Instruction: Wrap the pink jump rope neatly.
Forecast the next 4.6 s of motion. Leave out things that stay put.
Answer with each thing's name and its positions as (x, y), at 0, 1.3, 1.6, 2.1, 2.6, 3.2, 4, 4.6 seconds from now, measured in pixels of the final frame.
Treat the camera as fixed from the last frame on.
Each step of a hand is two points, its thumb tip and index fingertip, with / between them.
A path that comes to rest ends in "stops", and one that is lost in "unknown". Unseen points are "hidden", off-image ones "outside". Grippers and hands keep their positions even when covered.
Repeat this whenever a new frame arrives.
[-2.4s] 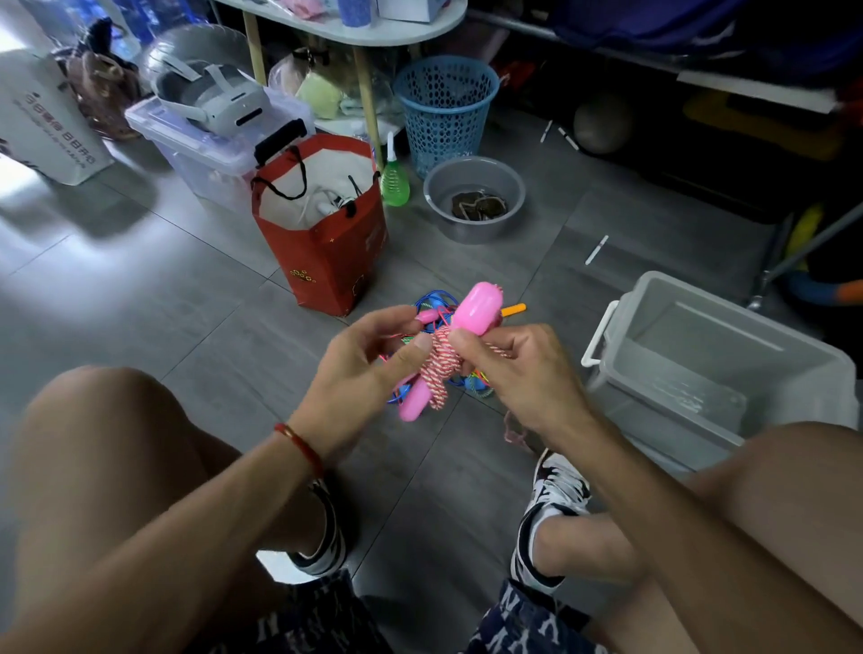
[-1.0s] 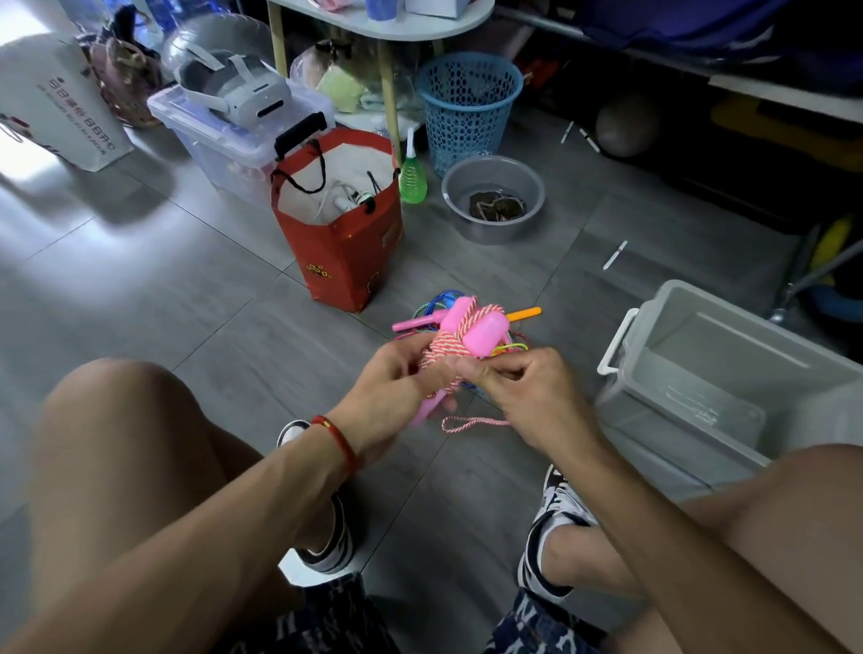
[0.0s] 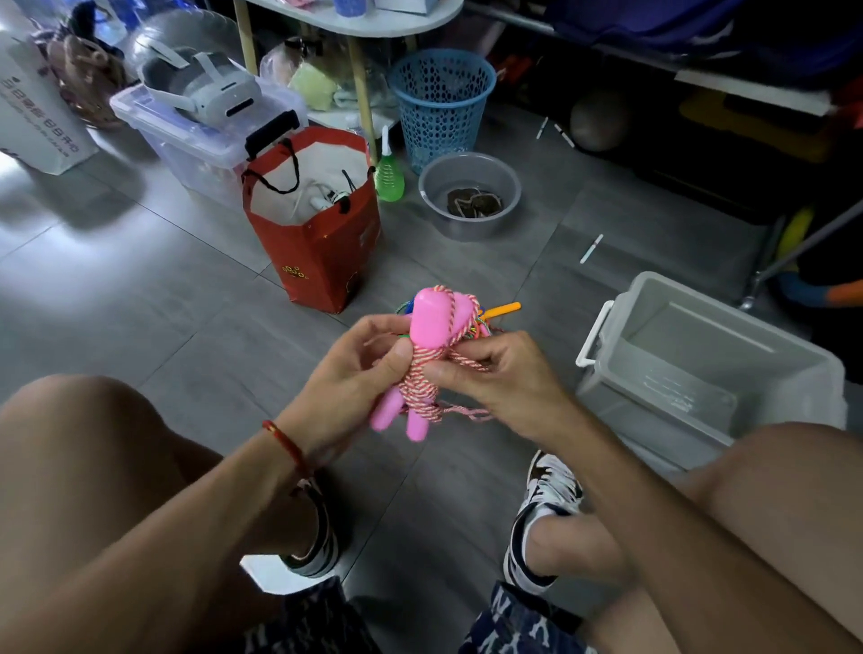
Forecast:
pink jump rope with striped cord: (427, 361) (426, 363) (423, 372) (404, 356) (416, 357) (423, 352) (411, 363) (408, 362)
left hand: (414, 342)/(419, 333) (421, 355)/(446, 350) (430, 381)/(442, 373) (430, 362)/(426, 355) (417, 352)/(431, 357) (409, 348)/(425, 344) (432, 378)/(432, 367) (417, 358)/(421, 376)
right hand: (427, 364)/(430, 374) (439, 367)/(432, 374) (433, 367)/(437, 363) (422, 373)/(417, 372) (432, 367)/(437, 364) (443, 357)/(439, 346) (417, 394)/(436, 401) (413, 381)/(423, 381)

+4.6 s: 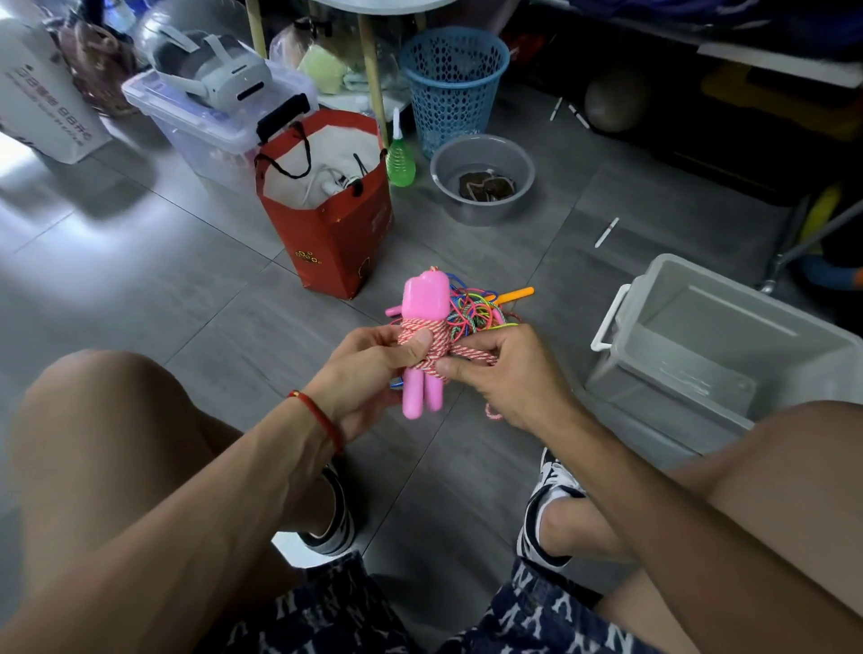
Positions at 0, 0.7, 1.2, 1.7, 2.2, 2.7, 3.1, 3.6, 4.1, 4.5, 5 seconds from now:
pink jump rope with striped cord: (426, 341) (441, 345) (432, 328) (428, 329) (429, 338) (440, 340) (434, 332) (430, 339) (439, 332) (432, 335) (443, 331)
left hand: (436, 336)/(439, 356) (435, 340)/(466, 350) (436, 328)/(443, 317) (425, 336)/(453, 346) (445, 347)/(444, 362) (439, 347)/(435, 346) (441, 342)/(438, 320) (440, 346)/(446, 352) (435, 330)/(459, 355) (443, 335)/(453, 352) (443, 345)/(464, 351)
right hand: (432, 360)/(441, 360) (455, 364)/(449, 365) (451, 348)/(455, 379) (440, 349)/(438, 342) (435, 358)/(444, 360) (441, 362)/(456, 363) (436, 368)/(465, 375) (439, 360)/(458, 367) (445, 355)/(456, 375) (426, 362)/(456, 372) (451, 362)/(446, 352)

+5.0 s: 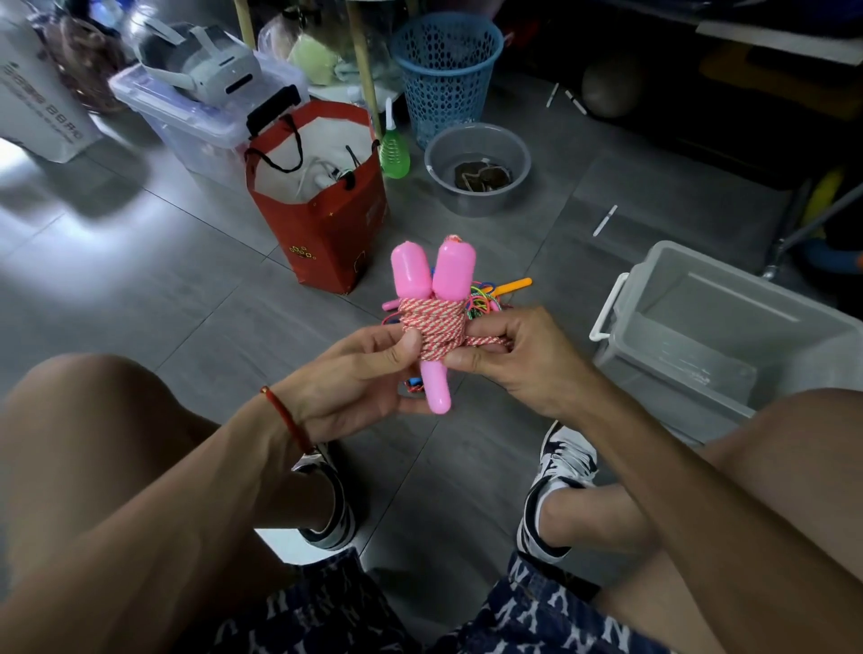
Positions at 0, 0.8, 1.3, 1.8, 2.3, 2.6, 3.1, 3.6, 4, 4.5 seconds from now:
pink jump rope with striped cord: (434, 325) (428, 339) (428, 335) (423, 331) (414, 322) (412, 323) (420, 321) (420, 335) (415, 336) (422, 323)
left hand: (433, 340)/(457, 345) (450, 358)/(444, 356) (434, 338)/(452, 351) (434, 334)/(437, 351) (409, 326)/(425, 345) (409, 326)/(423, 346) (431, 344)/(433, 328) (425, 341)/(412, 336) (417, 326)/(410, 335) (417, 328)/(407, 317)
right hand: (442, 356)/(438, 346) (455, 341)/(468, 370) (457, 339)/(446, 364) (457, 345)/(460, 369) (477, 331)/(469, 333) (476, 335)/(471, 334) (452, 340)/(441, 332) (444, 347)/(442, 346) (456, 354)/(433, 344) (444, 347)/(448, 341)

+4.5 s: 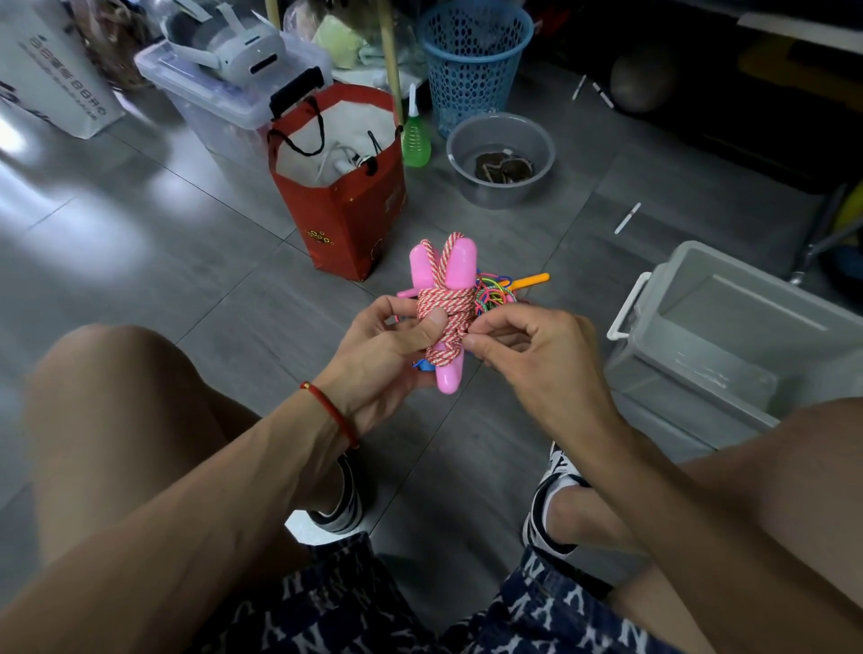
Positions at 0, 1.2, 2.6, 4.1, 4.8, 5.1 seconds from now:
pink jump rope with striped cord: (445, 313) (450, 314) (443, 299) (445, 296) (451, 292) (455, 288)
left hand: (441, 317)/(430, 306) (459, 330)/(457, 335) (459, 323)/(429, 306) (454, 329)/(431, 275) (464, 310)/(445, 293) (461, 302)/(439, 290)
right hand: (467, 338)/(472, 332) (474, 323)/(476, 322) (475, 314)/(467, 305) (469, 321)/(460, 314) (478, 310)/(488, 277) (478, 301)/(499, 291)

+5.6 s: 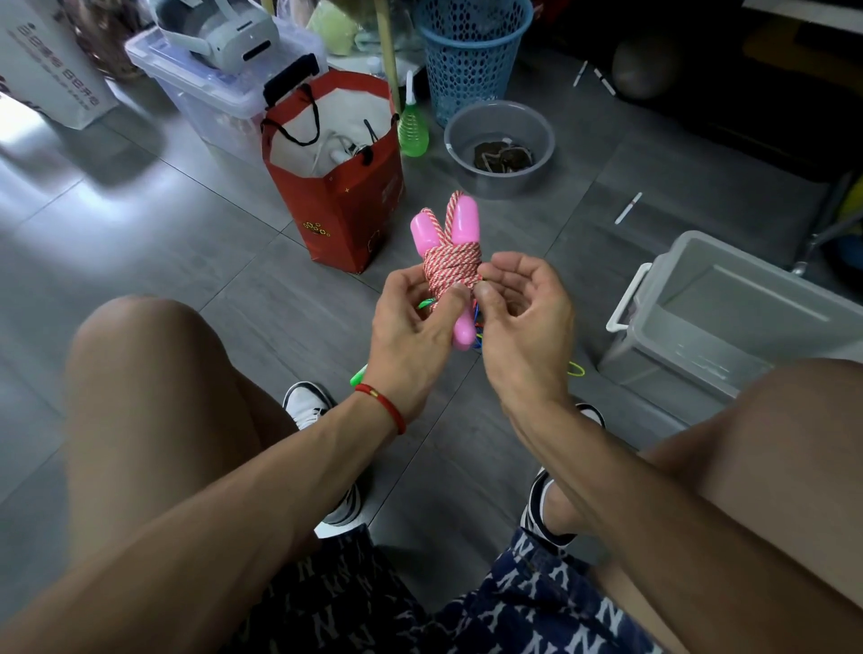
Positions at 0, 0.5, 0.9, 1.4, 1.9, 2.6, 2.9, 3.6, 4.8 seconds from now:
pink jump rope with striped cord: (452, 270) (450, 266) (459, 259) (458, 260) (454, 274) (442, 279) (441, 277) (451, 306) (451, 311)
left hand: (458, 285)/(438, 272) (448, 282)/(438, 276) (458, 278)/(444, 268) (457, 280)/(454, 265) (453, 285)/(464, 305) (448, 287)/(438, 289) (452, 292)/(432, 284) (461, 314)/(461, 323) (454, 306)/(456, 332)
right hand: (484, 285)/(496, 261) (479, 275)/(487, 266) (489, 272)/(487, 262) (478, 282)/(473, 274) (475, 296)/(470, 286) (468, 301)/(471, 295) (474, 301)/(473, 294) (487, 314)/(489, 321) (476, 320)/(478, 320)

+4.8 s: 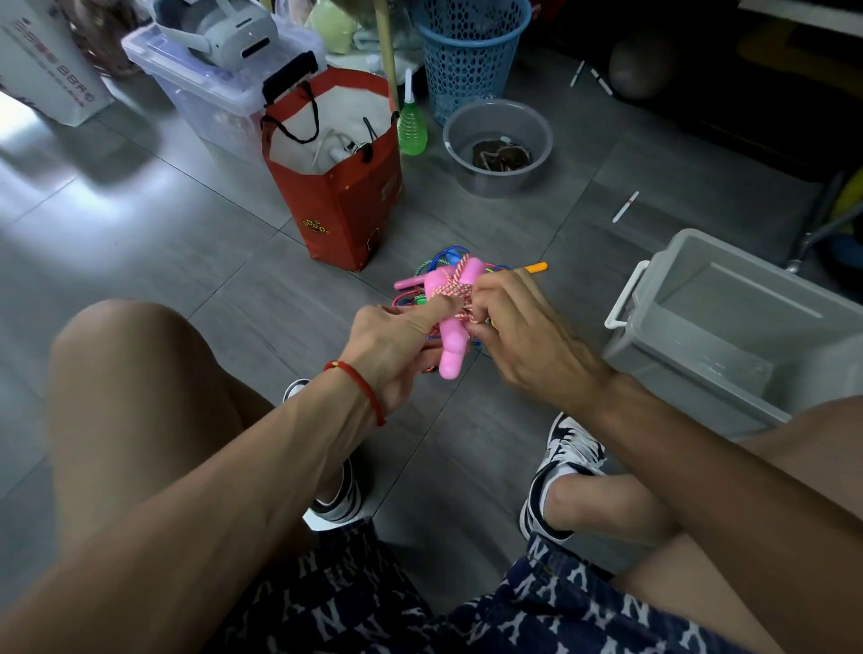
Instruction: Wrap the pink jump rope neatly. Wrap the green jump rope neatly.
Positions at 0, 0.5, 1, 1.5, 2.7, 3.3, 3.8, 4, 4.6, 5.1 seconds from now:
pink jump rope with striped cord: (454, 305) (458, 280) (461, 290) (465, 274) (496, 270) (590, 245) outside (838, 541) (778, 478) (778, 478)
left hand: (458, 300)/(459, 327) (468, 304)/(436, 280) (478, 305)/(479, 309) (481, 290)/(482, 286) (513, 294)/(495, 268) (605, 274)/(595, 248) outside outside (813, 431)/(843, 396) (848, 308)/(850, 282)
right hand: (479, 314)/(481, 314) (488, 310)/(499, 304) (488, 314)/(499, 308) (492, 310)/(504, 304) (525, 315)/(551, 335) (631, 301)/(642, 311) outside (835, 534)/(800, 538) (741, 526)/(735, 530) (856, 353)/(862, 340)

